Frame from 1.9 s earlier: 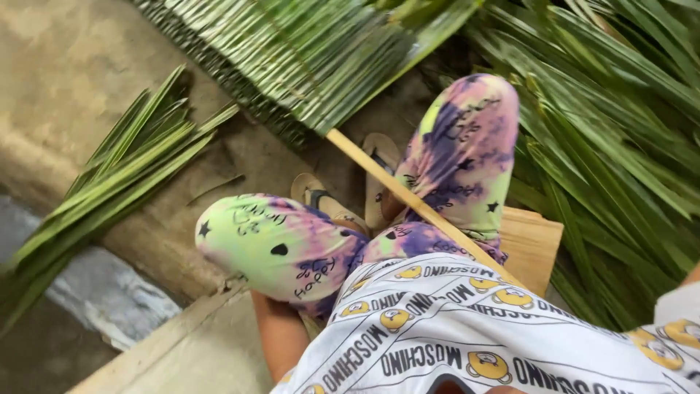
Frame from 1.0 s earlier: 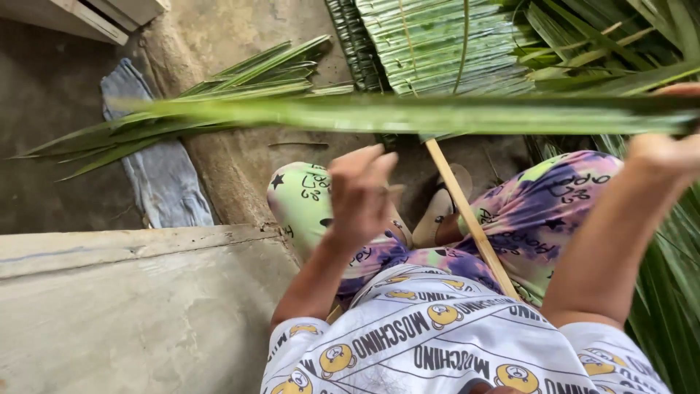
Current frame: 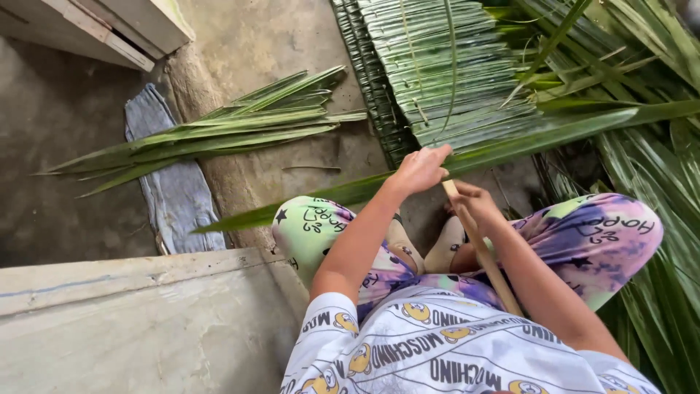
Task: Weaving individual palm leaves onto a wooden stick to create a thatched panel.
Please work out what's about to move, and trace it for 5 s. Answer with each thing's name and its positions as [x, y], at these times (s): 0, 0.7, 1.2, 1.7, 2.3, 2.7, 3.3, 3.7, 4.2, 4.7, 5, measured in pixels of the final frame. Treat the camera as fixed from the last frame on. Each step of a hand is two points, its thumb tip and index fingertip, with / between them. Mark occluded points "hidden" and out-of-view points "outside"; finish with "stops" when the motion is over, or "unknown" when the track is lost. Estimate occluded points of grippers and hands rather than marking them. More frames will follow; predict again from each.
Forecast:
pair of long palm leaves: [448, 164] [461, 165] [457, 164] [456, 168] [460, 162] [455, 157] [457, 158] [440, 177] [439, 169] [437, 172] [434, 173]
left hand: [446, 175]/[446, 159] [446, 182]/[440, 174] [442, 184]/[440, 174] [452, 172]/[449, 168] [424, 147]/[430, 125] [445, 163]/[446, 144] [449, 162]/[449, 144] [425, 173]/[422, 163] stops
right hand: [451, 198]/[449, 187] [472, 162]/[476, 147] [464, 161]/[468, 152] [471, 164]/[472, 145] [478, 160]/[480, 158] [465, 158]/[469, 158] [463, 161]/[463, 160] [472, 167]/[479, 178] [467, 157]/[475, 167] [452, 162]/[457, 173] [452, 161]/[455, 173]

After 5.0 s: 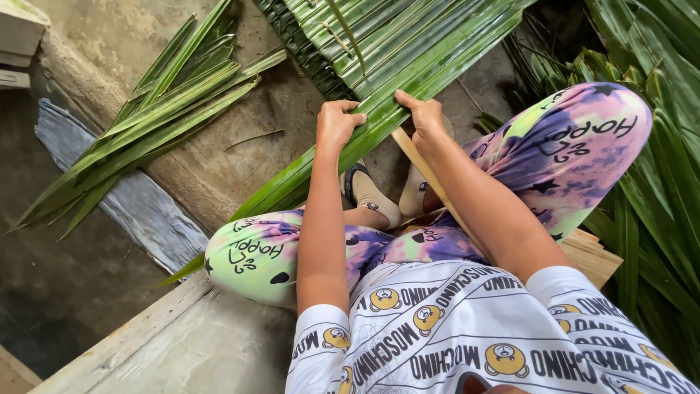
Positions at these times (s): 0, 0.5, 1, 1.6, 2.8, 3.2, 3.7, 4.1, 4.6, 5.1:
pair of long palm leaves: [381, 114] [378, 114] [388, 101] [408, 87] [436, 71] [434, 78] [435, 83] [428, 73] stops
left hand: [364, 121]/[360, 107] [364, 121]/[349, 108] [373, 108]/[357, 124] [378, 97]/[362, 102] [362, 105]/[379, 116] [361, 103]/[376, 107] [361, 100]/[373, 102] [342, 106]/[358, 101] [357, 98]/[364, 98] [364, 112]/[350, 96]
right hand: [397, 90]/[407, 98] [397, 91]/[407, 98] [395, 88]/[410, 96] [395, 95]/[406, 112] [451, 46]/[449, 52] [451, 47]/[462, 68] [453, 56]/[463, 72] [449, 50]/[444, 57] stops

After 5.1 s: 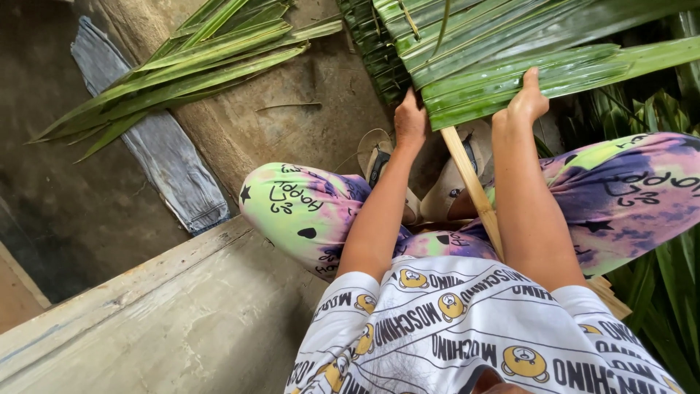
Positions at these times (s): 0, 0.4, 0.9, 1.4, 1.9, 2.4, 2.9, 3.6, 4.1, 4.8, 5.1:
thatched palm panel on wooden stick: [476, 31] [476, 31] [472, 36] [475, 36] [470, 36] [469, 35] [463, 36] [466, 37] [469, 40] [479, 27] [470, 44]
pair of long palm leaves: [505, 84] [506, 80] [506, 75] [509, 70] [505, 73] [504, 71] [501, 71] [504, 68] [503, 72] [504, 67] [498, 73]
thin stitching strip: [445, 24] [445, 24] [445, 24] [445, 24] [445, 24] [445, 24] [445, 24] [445, 24] [445, 24] [378, 21] [403, 40]
left hand: [425, 105]/[416, 85] [399, 83]/[421, 94] [425, 78]/[431, 77] [438, 81]/[431, 81] [440, 82]/[430, 74] [436, 82]/[426, 72] [436, 83]/[428, 76] [433, 85]/[424, 77] [399, 79]/[378, 67] outside [410, 77]/[412, 73]
right hand: [537, 69]/[528, 72] [535, 63]/[521, 69] [522, 58]/[511, 71] [514, 49]/[518, 72] [545, 46]/[523, 60] [527, 52]/[514, 60] [520, 46]/[530, 57] [469, 70]/[466, 80] [452, 81]/[451, 86] [450, 71]/[460, 86] [455, 80]/[456, 83]

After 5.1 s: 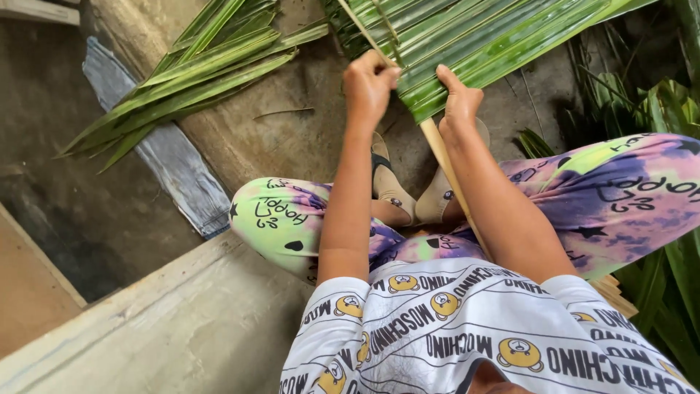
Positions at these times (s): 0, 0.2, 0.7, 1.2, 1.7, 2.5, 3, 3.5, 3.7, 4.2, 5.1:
thin stitching strip: [366, 36] [378, 58] [510, 103] [535, 100] [484, 104] [507, 131] [493, 93] [509, 97] [510, 97] [516, 96] [490, 100]
left hand: [394, 72]/[395, 68] [406, 84]/[405, 81] [416, 83]/[413, 80] [414, 82]/[413, 80] [415, 85]/[412, 81] [411, 134]/[408, 108] [414, 128]/[414, 109] [416, 118]/[420, 115] [416, 117]/[421, 115] [415, 112]/[422, 107] [420, 105]/[419, 99]
right hand: [443, 71]/[444, 74] [445, 73]/[443, 77] [444, 77]/[444, 73] [443, 75]/[444, 72] [445, 70]/[443, 76] [448, 70]/[444, 76] [446, 74]/[458, 70] [444, 74]/[446, 77] [444, 73]/[444, 78] [444, 72]/[445, 76] [445, 71]/[450, 76]

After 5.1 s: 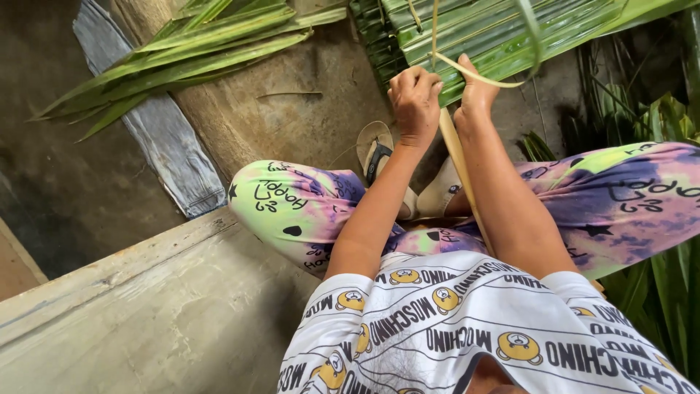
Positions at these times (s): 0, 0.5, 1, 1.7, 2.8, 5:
thatched palm panel on wooden stick: [481, 24] [502, 1] [503, 1] [497, 9] [490, 8] [695, 67]
pair of long palm leaves: [509, 55] [523, 41] [528, 44] [529, 40] [520, 42] [653, 219]
thin stitching strip: [512, 84] [505, 28] [435, 3] [454, 14] [462, 103] outside
left hand: [439, 83]/[439, 76] outside outside [448, 81]/[451, 75] [523, 132]/[508, 145] unknown
right hand: [465, 54]/[468, 61] [472, 46]/[467, 55] [473, 51]/[475, 62] [475, 50]/[469, 64] [469, 53]/[480, 58] [532, 332]/[519, 292]

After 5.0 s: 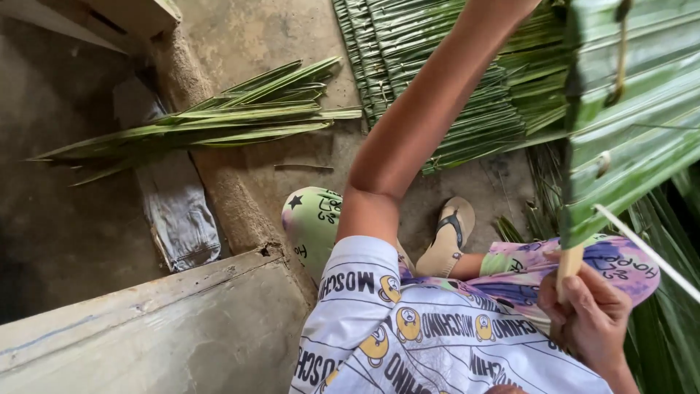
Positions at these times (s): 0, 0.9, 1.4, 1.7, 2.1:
thatched palm panel on wooden stick: [640, 98] [551, 28] [467, 43] [462, 53] [464, 61]
pair of long palm leaves: [634, 184] [560, 67] [491, 94] [487, 100] [494, 100]
right hand: [568, 282]/[552, 256] [498, 153]/[488, 143] [444, 146]/[444, 145] [438, 146]/[437, 146] [441, 160]/[444, 159]

